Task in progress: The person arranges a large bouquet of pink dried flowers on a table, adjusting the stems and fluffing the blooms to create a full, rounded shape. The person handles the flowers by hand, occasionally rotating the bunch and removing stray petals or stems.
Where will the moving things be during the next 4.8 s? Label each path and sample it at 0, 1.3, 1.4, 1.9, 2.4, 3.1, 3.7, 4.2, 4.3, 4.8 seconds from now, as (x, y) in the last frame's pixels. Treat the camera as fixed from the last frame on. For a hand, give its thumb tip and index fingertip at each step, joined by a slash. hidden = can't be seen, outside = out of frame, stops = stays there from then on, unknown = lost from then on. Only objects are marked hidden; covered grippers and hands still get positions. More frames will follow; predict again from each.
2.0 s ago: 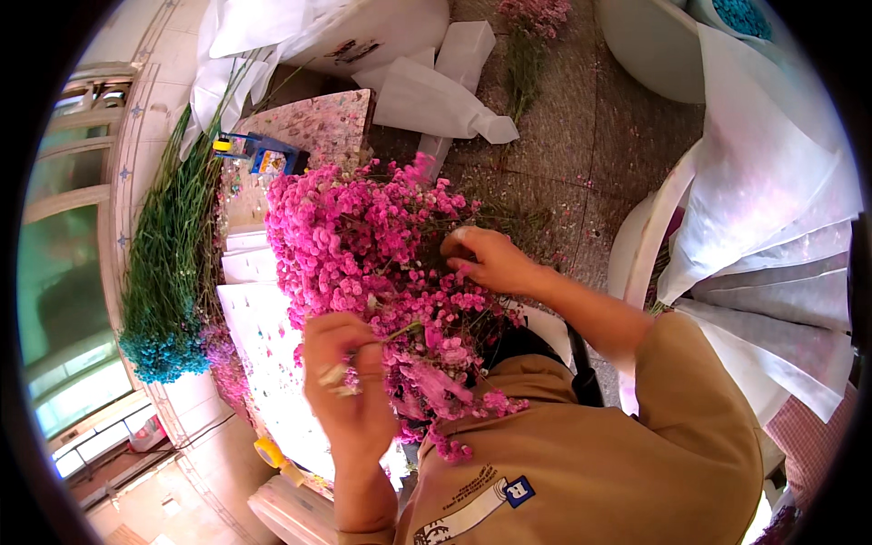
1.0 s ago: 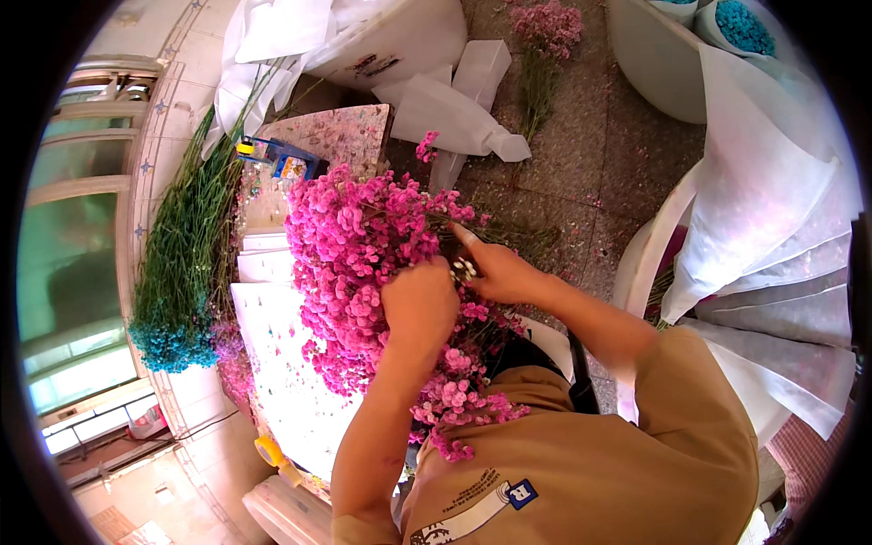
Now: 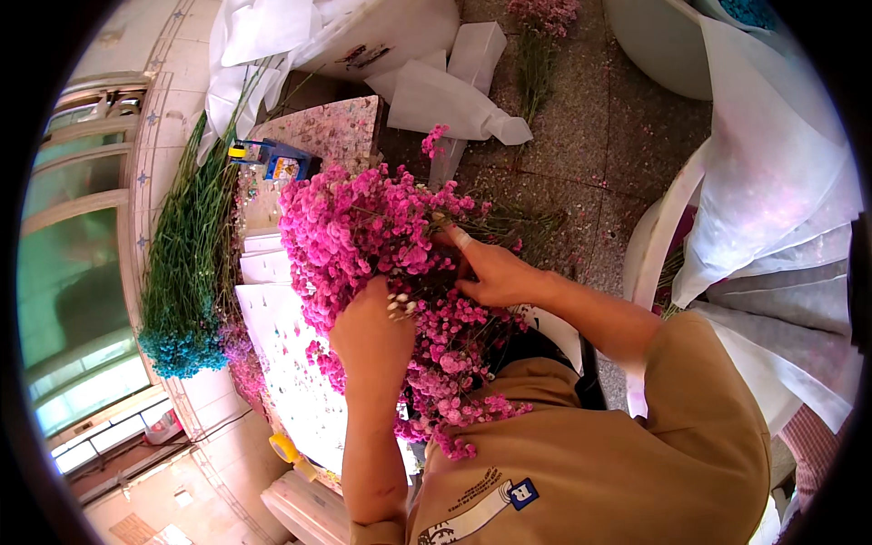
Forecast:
large pink flower bouquet: (381, 266) (383, 264) (383, 265) (388, 258) (387, 262) (429, 274) (404, 285) (421, 272) (423, 274) (400, 285)
small white flower sprig: (399, 305) (446, 248) (442, 248) (436, 283) (423, 352) (393, 472) (339, 488) stops
left hand: (387, 305)/(386, 296) (435, 250)/(433, 249) (434, 243)/(431, 240) (448, 259)/(446, 254) (430, 304)/(421, 283) (410, 473)/(392, 453) (409, 365)/(398, 350) (351, 390)/(360, 384) (318, 383)/(341, 379) (379, 346)/(378, 335)
right hand: (465, 284)/(445, 219) (478, 270)/(459, 210) (477, 270)/(457, 212) (478, 272)/(462, 216) (475, 281)/(453, 241) (505, 237)/(496, 228) (496, 233)/(484, 220) (477, 253)/(460, 246) (478, 252)/(461, 245) (482, 250)/(469, 243)

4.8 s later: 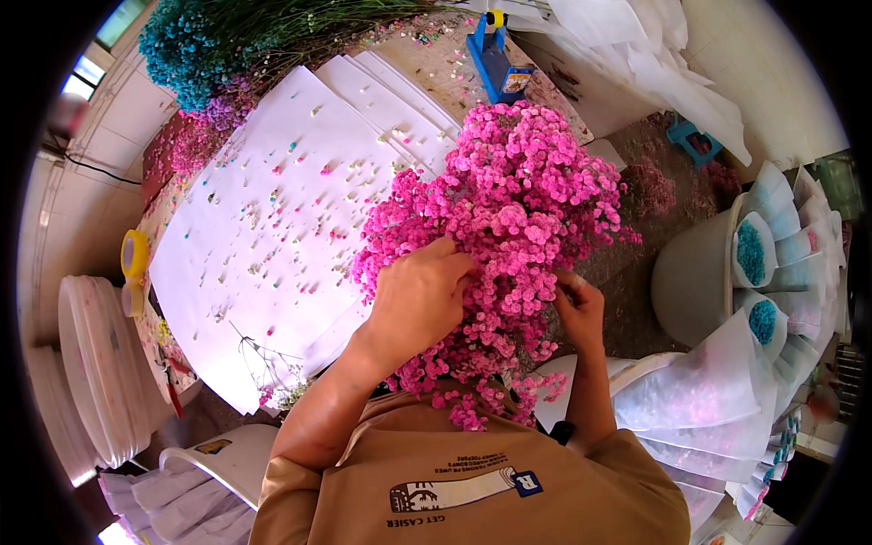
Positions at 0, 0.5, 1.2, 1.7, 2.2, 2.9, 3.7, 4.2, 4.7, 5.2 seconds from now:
large pink flower bouquet: (497, 252) (493, 252) (497, 252) (493, 249) (491, 242) (492, 255) (488, 257) (494, 263) (483, 255) (576, 243)
left hand: (461, 281)/(468, 272) (434, 207)/(442, 224) (430, 180)/(434, 197) (432, 228)/(428, 220) (471, 131)/(477, 140) (516, 169)/(513, 167) (355, 341)/(357, 326) (398, 280)/(407, 268) (424, 376)/(425, 329) (523, 318)/(523, 241)
right hand: (552, 289)/(548, 276) (547, 290)/(544, 278) (540, 291)/(536, 278) (538, 292)/(533, 279) (534, 293)/(530, 279) (529, 294)/(527, 282) (580, 252)/(584, 221) (579, 272)/(588, 235) (564, 249)/(568, 206) (609, 268)/(631, 230)

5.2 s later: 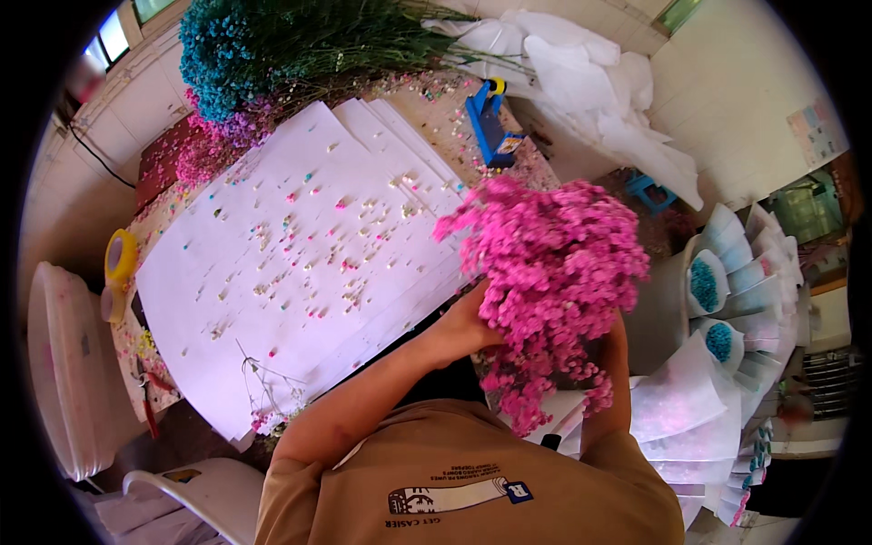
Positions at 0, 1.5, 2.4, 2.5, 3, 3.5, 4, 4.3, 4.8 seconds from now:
large pink flower bouquet: (552, 279) (397, 232) (395, 248) stops
left hand: (518, 337)/(513, 275) (419, 299)/(410, 290) (363, 318)/(360, 314) (371, 323)/(368, 316) (379, 327)/(375, 317) (363, 335)/(368, 332) (335, 326)/(337, 321) (342, 320)/(344, 316) (364, 357)/(363, 346)
right hand: (577, 301)/(595, 269) (453, 306)/(476, 256) (427, 319)/(462, 265) (428, 320)/(461, 264) (428, 318)/(456, 268) (426, 325)/(460, 271) (418, 338)/(455, 263) (463, 335)/(472, 308) (397, 338)/(399, 321)

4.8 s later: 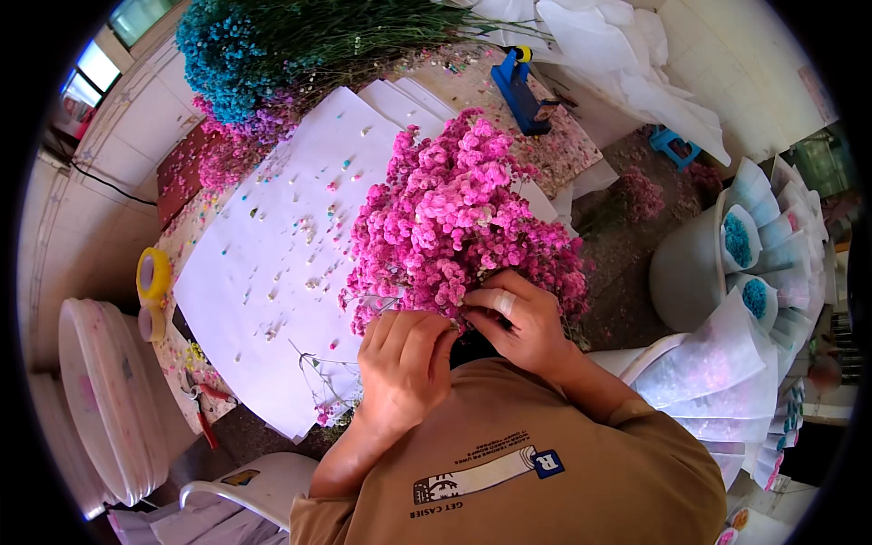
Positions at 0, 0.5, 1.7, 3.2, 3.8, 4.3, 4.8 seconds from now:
large pink flower bouquet: (456, 229) (458, 231) (467, 220) (472, 248) (486, 244) (485, 246) (461, 253)
left hand: (441, 336)/(443, 326) (447, 340)/(443, 329) (481, 281)/(474, 282) (465, 359)/(483, 346) (486, 304)/(484, 278) (482, 308)/(489, 299) (454, 372)/(458, 374)
right hand: (470, 314)/(471, 297) (469, 318)/(468, 303) (472, 332)/(469, 313) (493, 315)/(498, 265) (526, 314)/(519, 289) (530, 319)/(520, 293) (536, 309)/(526, 285)

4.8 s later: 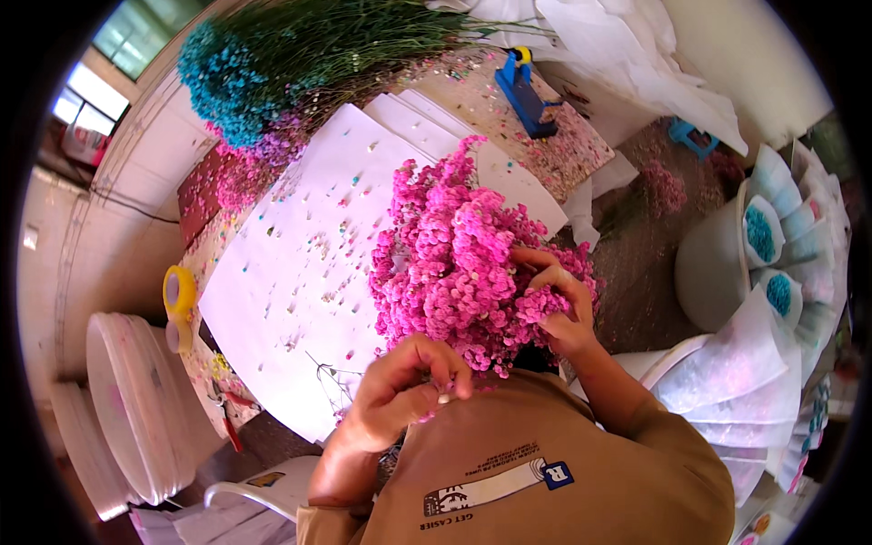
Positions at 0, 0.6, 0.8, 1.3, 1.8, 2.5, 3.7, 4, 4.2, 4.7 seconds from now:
large pink flower bouquet: (463, 266) (471, 253) (475, 273) (469, 277) (465, 269) (459, 270) (458, 255) (453, 251) (450, 253) (479, 253)
left hand: (445, 386)/(450, 388) (474, 292)/(472, 289) (444, 244)/(447, 243) (402, 238)/(405, 236) (438, 297)/(437, 286) (448, 331)/(447, 323) (490, 300)/(484, 291) (486, 303)/(478, 293) (485, 309)/(482, 304) (395, 405)/(400, 382)
right hand: (539, 319)/(530, 294) (552, 330)/(541, 306) (553, 333)/(543, 307) (556, 335)/(545, 287) (548, 332)/(538, 268) (550, 329)/(540, 267) (541, 333)/(532, 274) (540, 335)/(530, 272) (544, 354)/(537, 274) (534, 303)/(545, 231)

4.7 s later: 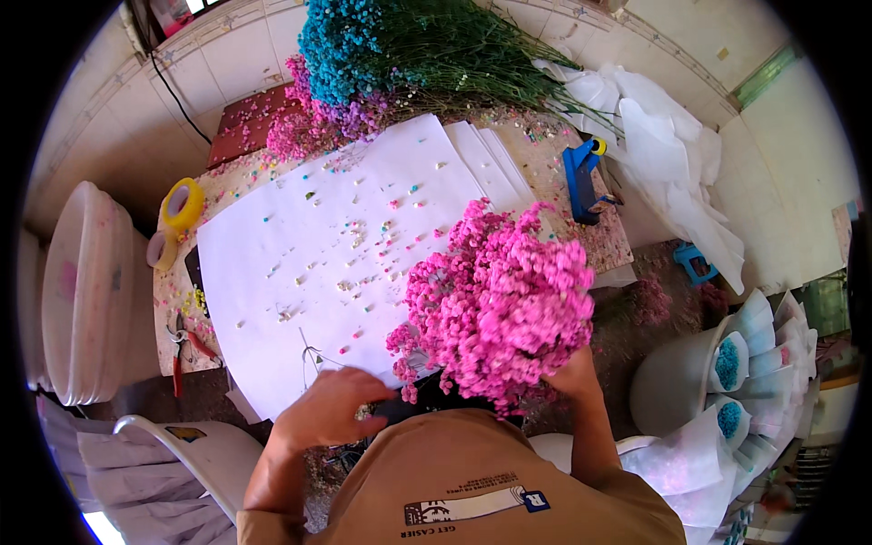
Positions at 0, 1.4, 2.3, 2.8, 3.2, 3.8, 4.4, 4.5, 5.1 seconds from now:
large pink flower bouquet: (497, 302) (481, 314) (569, 287) (410, 216) (387, 237) (432, 222) (414, 245) (422, 239) (429, 239)
white wrapping paper sheet: (357, 259) (357, 259) (357, 259) (357, 259) (357, 259) (452, 293) (399, 292) (411, 290) (456, 286)
left hand: (380, 415)/(393, 395) (431, 213)/(434, 209) (518, 401)/(526, 354) (352, 361)/(344, 321) (309, 432)/(311, 422) (564, 246)/(566, 241) (595, 276)/(595, 268) (594, 265)/(596, 255) (606, 286)/(601, 286)
right hand: (529, 363)/(562, 304) (502, 386)/(539, 315) (639, 294)/(645, 267) (489, 226)/(465, 127) (411, 269)/(401, 187) (567, 309)/(572, 296) (576, 267)/(595, 250) (581, 259)/(602, 249) (617, 239)/(632, 234)

